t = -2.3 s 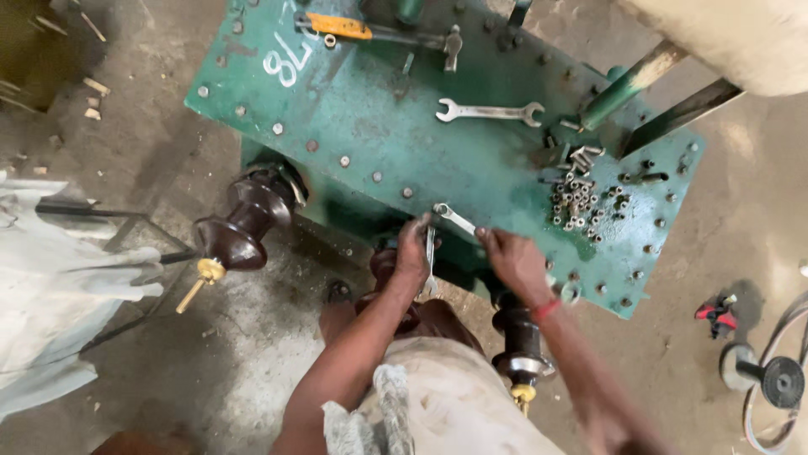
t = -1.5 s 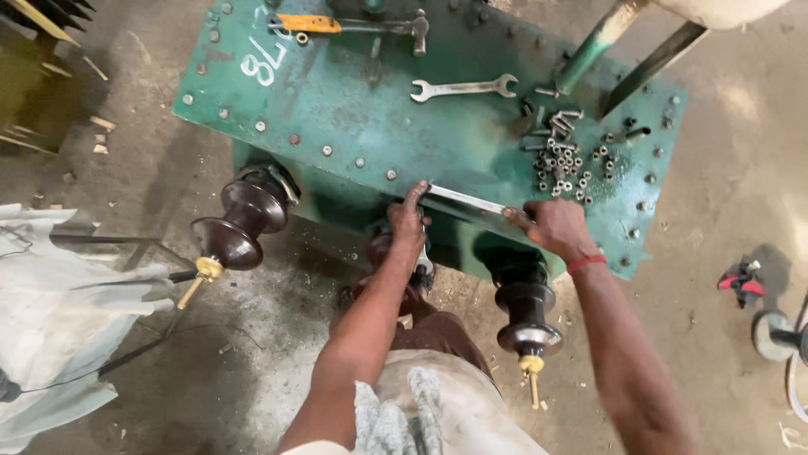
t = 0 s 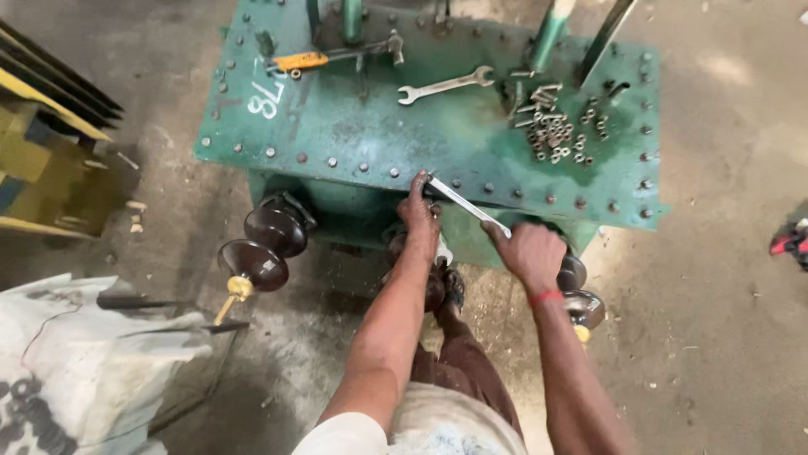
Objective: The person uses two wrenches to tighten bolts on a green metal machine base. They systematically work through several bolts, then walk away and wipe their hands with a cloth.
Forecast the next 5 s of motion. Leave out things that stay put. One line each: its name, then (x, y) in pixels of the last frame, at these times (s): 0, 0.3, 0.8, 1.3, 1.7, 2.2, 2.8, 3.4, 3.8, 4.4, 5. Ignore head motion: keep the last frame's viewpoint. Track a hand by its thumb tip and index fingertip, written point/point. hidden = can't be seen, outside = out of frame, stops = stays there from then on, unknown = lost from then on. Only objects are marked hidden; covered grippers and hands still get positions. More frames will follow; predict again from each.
long silver ring spanner: (490, 222) (473, 214) (522, 167) (515, 195) (513, 192) (520, 154) (501, 206) (483, 174) (475, 174) stops
silver open-ended wrench: (438, 235) (429, 234) (447, 231) (448, 231) (447, 236) (439, 230) (450, 238) (455, 228) stops
left hand: (420, 173)/(423, 186) (415, 182)/(427, 201) (442, 199)/(446, 195) (445, 196)/(446, 188) (442, 197)/(444, 194) (441, 194)/(443, 191) (447, 204)/(448, 197) (445, 199)/(444, 188) stops
right hand: (481, 225)/(512, 242) (472, 222)/(479, 233) (504, 164)/(524, 175) (491, 183)/(498, 182) (491, 173)/(498, 193) (489, 162)/(497, 166) (482, 185)/(485, 204) (443, 170)/(466, 167) (462, 179)/(456, 172) stops

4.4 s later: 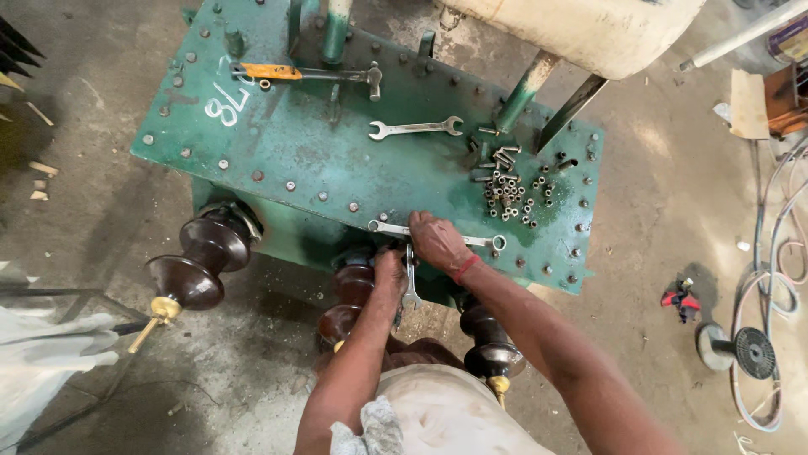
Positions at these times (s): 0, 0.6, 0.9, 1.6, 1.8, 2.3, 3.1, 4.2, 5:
long silver ring spanner: (437, 235) (438, 231) (434, 233) (479, 218) (473, 199) (426, 285) (442, 287) (479, 208) (483, 207)
right hand: (417, 231)/(419, 223) (419, 234)/(418, 224) (416, 229)/(420, 222) (442, 223)/(451, 222) (440, 211)/(448, 210) (423, 250)/(412, 260) (434, 251)/(431, 257) (445, 214)/(454, 216) (443, 213)/(454, 215)

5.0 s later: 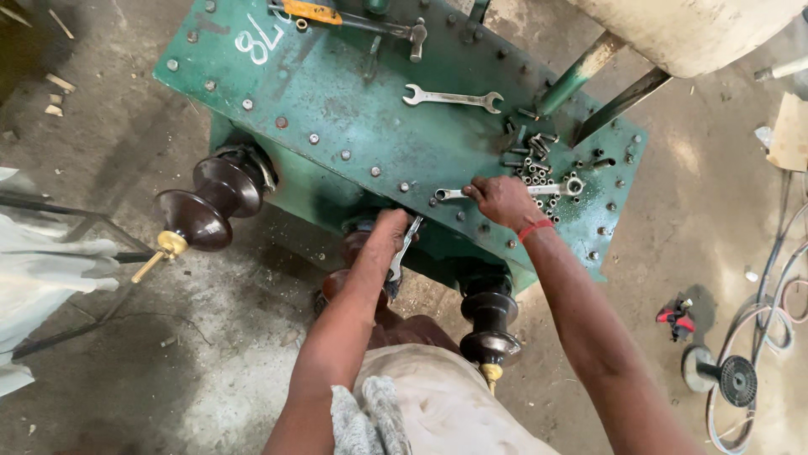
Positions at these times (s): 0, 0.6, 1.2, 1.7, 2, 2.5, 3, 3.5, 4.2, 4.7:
long silver ring spanner: (508, 191) (498, 200) (504, 193) (459, 246) (460, 212) (459, 209) (503, 194) (464, 252) (462, 209) (489, 199)
silver open-ended wrench: (404, 248) (407, 243) (408, 247) (424, 254) (420, 252) (425, 254) (415, 249) (440, 255) (414, 252) (418, 252)
left hand: (417, 208)/(420, 208) (416, 211)/(420, 209) (421, 223)/(421, 213) (425, 224)/(422, 210) (424, 227)/(422, 210) (428, 229)/(425, 218) (427, 222)/(428, 210) (432, 232)/(427, 216) (423, 225)/(425, 211) (423, 222)/(424, 210)
right hand: (465, 191)/(475, 195) (458, 196)/(464, 204) (464, 193)/(473, 196) (428, 220)/(443, 223) (440, 204)/(440, 194) (425, 194)/(434, 196) (465, 197)/(473, 196) (447, 217)/(447, 221) (429, 209)/(441, 201) (453, 186)/(459, 189)

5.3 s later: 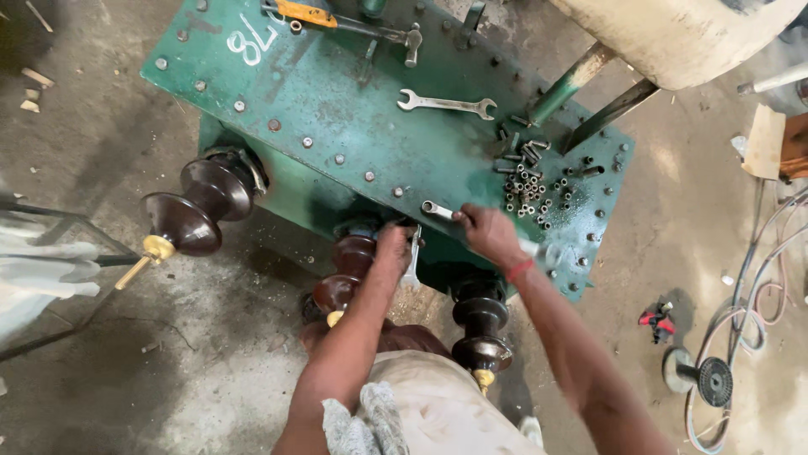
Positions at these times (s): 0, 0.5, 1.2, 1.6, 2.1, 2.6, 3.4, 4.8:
long silver ring spanner: (490, 230) (495, 216) (474, 231) (456, 213) (457, 205) (457, 218) stops
left hand: (418, 228)/(416, 215) (413, 214)/(416, 212) (412, 240)/(416, 239) (413, 239)/(417, 232) (412, 218)/(413, 210) (415, 231)/(417, 220) (415, 227)/(414, 212) (416, 228)/(418, 222)
right hand: (456, 215)/(460, 217) (455, 206)/(460, 215) (445, 225)/(457, 230) (430, 207)/(435, 200) (429, 209)/(438, 200) (419, 217)/(435, 204) stops

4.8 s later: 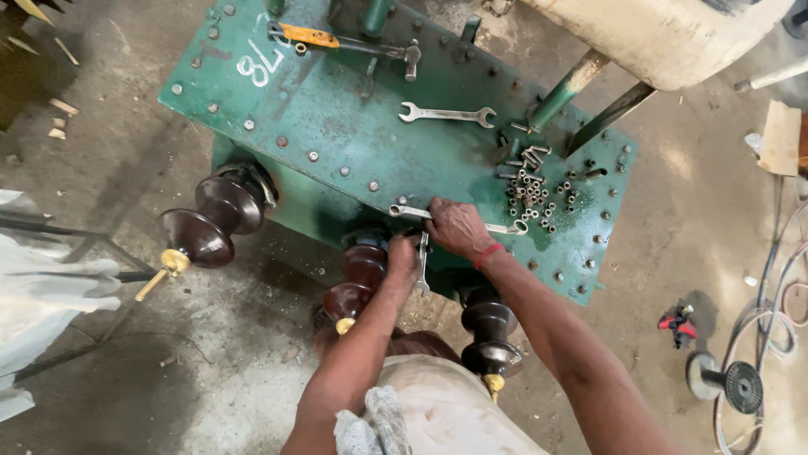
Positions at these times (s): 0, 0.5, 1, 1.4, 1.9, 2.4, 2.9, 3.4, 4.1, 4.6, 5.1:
long silver ring spanner: (457, 220) (503, 208) (442, 279) (499, 204) (464, 267) (474, 262) (485, 253) (468, 263) (467, 226) stops
silver open-ended wrench: (423, 262) (414, 262) (428, 263) (405, 260) (430, 265) (427, 263) (428, 266) (429, 264) (427, 267) stops
right hand: (423, 220)/(437, 213) (468, 209)/(470, 209) (441, 249)/(435, 257) (460, 208)/(469, 210) (451, 234)/(443, 246) (448, 223)/(450, 222) (451, 229)/(456, 243) (449, 221)/(450, 235) (428, 219)/(436, 214) stops

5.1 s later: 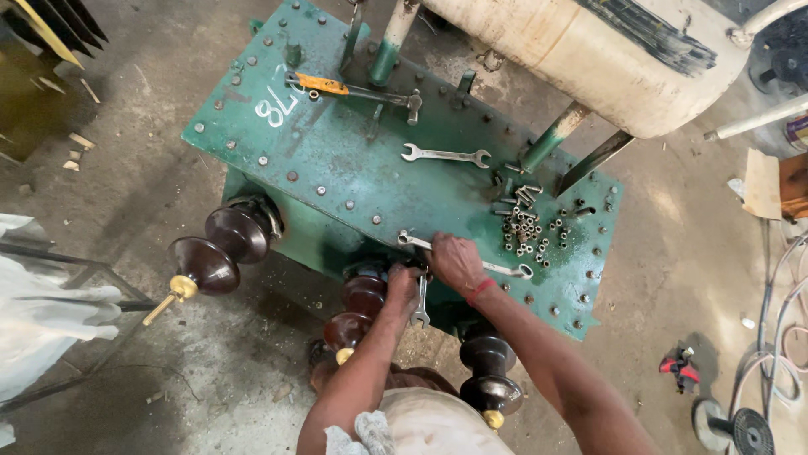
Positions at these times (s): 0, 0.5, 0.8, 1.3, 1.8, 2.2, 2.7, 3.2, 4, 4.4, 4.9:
long silver ring spanner: (463, 255) (468, 255) (459, 257) (495, 258) (482, 295) (489, 274) (497, 244) (429, 303) (435, 301) (494, 233) (470, 293)
silver open-ended wrench: (422, 296) (423, 293) (422, 293) (420, 294) (420, 301) (418, 285) (422, 291) (419, 283) (422, 278) (421, 293) (424, 289)
left hand: (424, 268)/(423, 254) (423, 269)/(422, 253) (424, 269)/(420, 251) (422, 260)/(424, 252) (431, 246)/(427, 247) stops
right hand: (426, 251)/(439, 250) (427, 250)/(441, 241) (424, 248)/(436, 249) (455, 250)/(458, 250) (458, 266)/(457, 275) (474, 267)/(485, 279) (482, 243)/(494, 246) (439, 299)/(430, 314) (436, 303)/(428, 318) (476, 239)/(495, 239) (461, 281)/(466, 296)

